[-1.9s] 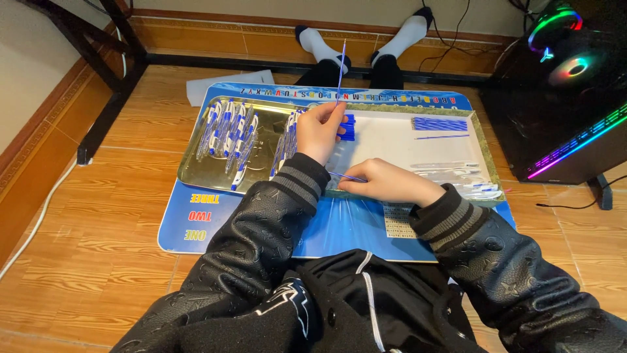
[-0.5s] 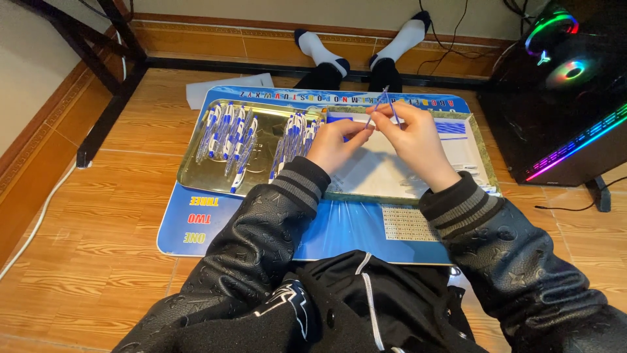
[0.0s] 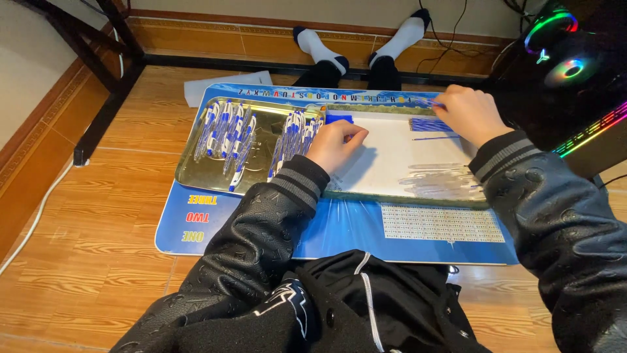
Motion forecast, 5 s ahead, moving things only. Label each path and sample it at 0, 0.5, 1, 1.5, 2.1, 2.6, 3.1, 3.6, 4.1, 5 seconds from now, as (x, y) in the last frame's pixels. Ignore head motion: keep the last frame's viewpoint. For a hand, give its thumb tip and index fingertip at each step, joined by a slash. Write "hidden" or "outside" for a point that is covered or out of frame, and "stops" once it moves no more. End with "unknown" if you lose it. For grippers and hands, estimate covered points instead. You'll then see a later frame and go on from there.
blue ink refill: (431, 102) (431, 113) (434, 122) hidden hidden hidden hidden hidden hidden hidden
clear pen with white clip: hidden hidden hidden hidden hidden hidden (301, 114) (302, 119) (327, 110) (317, 123)
left hand: (363, 134)/(365, 132) (362, 134)/(365, 134) (363, 136)/(365, 135) (304, 126)/(295, 121) (291, 131)/(293, 121) (293, 129)/(295, 115) (304, 105)/(304, 91) (294, 84)/(291, 71) (293, 80)/(291, 77) (308, 91)/(308, 91)
right hand: (441, 108)/(440, 103) (444, 117)/(444, 109) (449, 125)/(448, 118) (442, 116)/(444, 113) (450, 114)/(452, 113) (449, 115)/(453, 113) (449, 117)/(451, 116) stops

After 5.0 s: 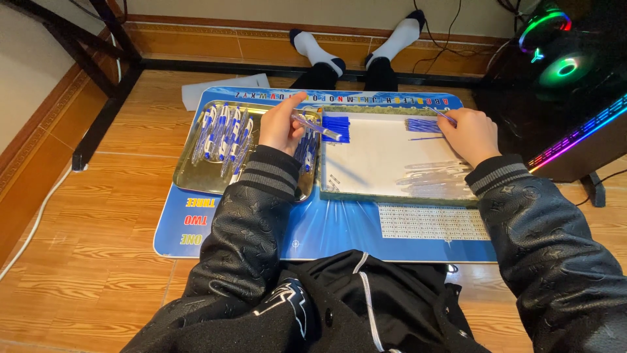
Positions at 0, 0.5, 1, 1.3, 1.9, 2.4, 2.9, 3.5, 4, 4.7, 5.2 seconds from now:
blue ink refill: (448, 117) (446, 117) (447, 118) (446, 117) (447, 117) (437, 93) (383, 123) (388, 116) (415, 87) (424, 72) (376, 86)
clear pen with white clip: (312, 126) (321, 93) (301, 75) (288, 72) (304, 91) (340, 115) (351, 115) (355, 125) (355, 123) (363, 135) (347, 118)
blue pen plunger: hidden hidden hidden hidden hidden hidden hidden hidden hidden (390, 86) (361, 111)
left hand: (301, 94)/(302, 94) (286, 88)/(298, 96) (293, 78)/(311, 78) (304, 89)/(316, 86) (302, 88)/(315, 87) (338, 103)/(349, 100) (343, 105)/(348, 104) (349, 108)/(350, 104) (359, 115)/(356, 109) (362, 125)/(371, 125) (348, 107)/(353, 111)
right hand: (443, 118)/(444, 119) (442, 119)/(444, 119) (442, 119)/(445, 118) (442, 119)/(443, 119) (443, 119)/(444, 119) (411, 92)/(410, 121) (364, 117)/(355, 112) (369, 110)/(356, 108) (403, 82)/(385, 76) (405, 75)/(395, 73) (368, 106)/(367, 104)

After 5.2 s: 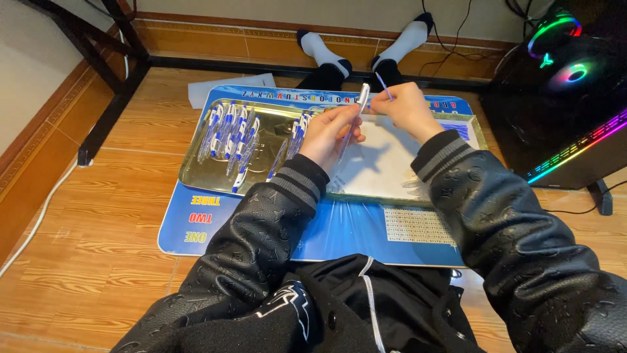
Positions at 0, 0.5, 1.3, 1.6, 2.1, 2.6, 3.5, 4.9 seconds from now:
blue ink refill: (384, 86) (365, 95) (375, 115) (412, 79) (421, 54) (481, 75) (478, 173) (347, 176)
clear pen with white clip: (355, 118) (356, 121) (340, 108) (361, 98) (393, 69) (456, 92) (460, 179) hidden
blue ink refill: hidden hidden hidden hidden (371, 121) (378, 103) (374, 100) (341, 77)
left hand: (356, 107)/(361, 110) (358, 107)/(366, 112) (332, 103)/(324, 98) (337, 98)/(342, 105) (373, 135)/(374, 142) (372, 137)/(375, 141) (372, 133)/(376, 137) (340, 104)/(342, 100)
right hand: (376, 106)/(375, 104) (362, 112)/(363, 112) (362, 119)/(356, 125) (388, 93)/(384, 88) (398, 63)/(388, 62) (457, 94)/(450, 101) (464, 192)/(465, 187) (341, 194)/(337, 192)

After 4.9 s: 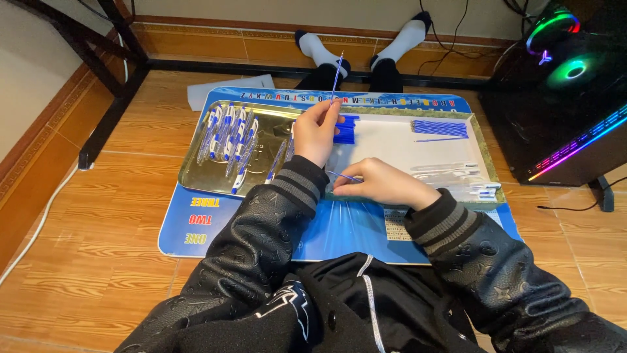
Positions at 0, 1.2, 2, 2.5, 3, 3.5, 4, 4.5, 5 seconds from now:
blue ink refill: (345, 176) (400, 110) hidden hidden (445, 134) (442, 130) (442, 135) (437, 96) (386, 129)
blue ink refill: (337, 78) (378, 95) (433, 123) hidden hidden hidden hidden hidden hidden
clear pen with white clip: hidden hidden hidden hidden hidden hidden (291, 117) (356, 121) (357, 125)
left hand: (337, 106)/(339, 102) (362, 128)/(365, 126) (361, 134)/(363, 132) (330, 114)/(332, 112) (307, 130)/(297, 126) (292, 134)/(292, 128) (295, 120)/(289, 110) (340, 98)/(335, 89) (346, 106)/(340, 103)
right hand: (338, 195)/(335, 192) (380, 113)/(372, 109) (447, 127)/(446, 122) (434, 146)/(440, 146) (436, 141)/(437, 134) (435, 135)/(438, 130) (432, 141)/(436, 139) (409, 98)/(404, 119) (365, 123)/(354, 117)

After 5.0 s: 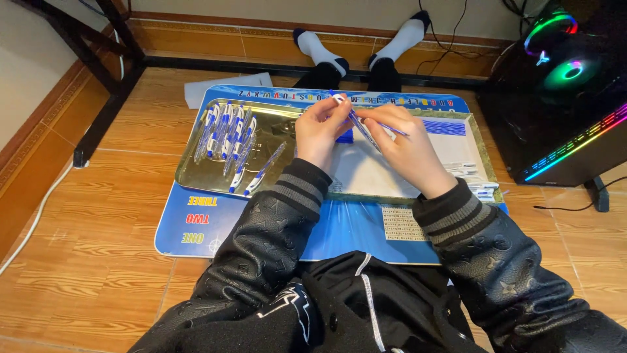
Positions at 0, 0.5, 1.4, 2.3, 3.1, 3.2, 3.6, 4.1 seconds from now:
blue ink refill: (388, 126) (414, 97) (428, 70) (361, 112) (441, 62) (434, 60) (458, 24) (425, 59)
clear pen with white clip: (359, 123) (369, 124) (349, 120) (344, 120) (386, 89) (391, 81) (406, 47) (408, 63)
blue pen plunger: hidden hidden (382, 85) (351, 116) hidden hidden hidden hidden
left hand: (347, 103)/(341, 100) (372, 115)/(367, 111) (345, 104)/(359, 111) (343, 100)/(348, 105) (354, 113)/(361, 111) (370, 124)/(375, 129) (378, 133)/(382, 135) (377, 130)/(382, 133)
right hand: (367, 120)/(356, 114) (399, 92)/(382, 102) (395, 84)/(396, 80) (352, 124)/(353, 122) (408, 75)/(400, 71) (401, 75)/(390, 73) (417, 35)/(412, 26) (391, 68)/(379, 72)

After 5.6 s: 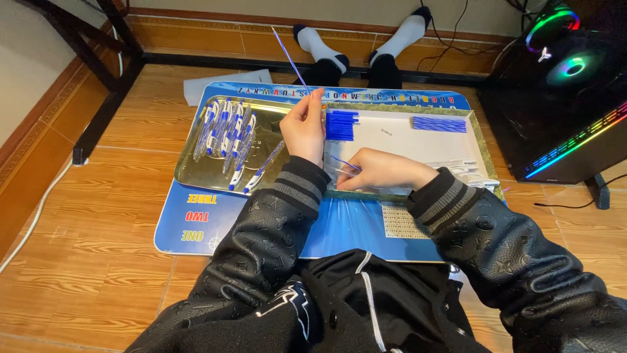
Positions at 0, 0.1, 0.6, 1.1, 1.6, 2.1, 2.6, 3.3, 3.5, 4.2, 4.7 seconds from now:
blue ink refill: (345, 164) (345, 163) (343, 162) (354, 147) (414, 78) (412, 95) (431, 114) (441, 122) (460, 129) (465, 159) (468, 160)
clear pen with white clip: (343, 173) (343, 172) (343, 171) (367, 131) (397, 83) (402, 87) (427, 110) (435, 119) (457, 130) (458, 174) (458, 176)
blue ink refill: (291, 61) (292, 60) (294, 59) (293, 59) (377, 74) (416, 100) (431, 118) (433, 123) hidden hidden hidden
left hand: (318, 92)/(320, 94) (319, 92)/(320, 93) (321, 93)/(321, 96) (319, 93)/(322, 93) (365, 124)/(365, 123) (368, 132)/(368, 128) (366, 134)/(369, 132) (366, 136)/(365, 135) (363, 134)/(363, 132) (296, 114)/(284, 107) (302, 121)/(292, 120)
right hand: (341, 189)/(344, 191) (341, 190)/(344, 190) (342, 189)/(344, 191) (340, 169)/(342, 169) (385, 80)/(375, 80) (406, 100)/(407, 98) (439, 123)/(438, 114) (437, 135)/(447, 131) (443, 146)/(447, 140) (459, 183)/(456, 178) (463, 182)/(461, 177)

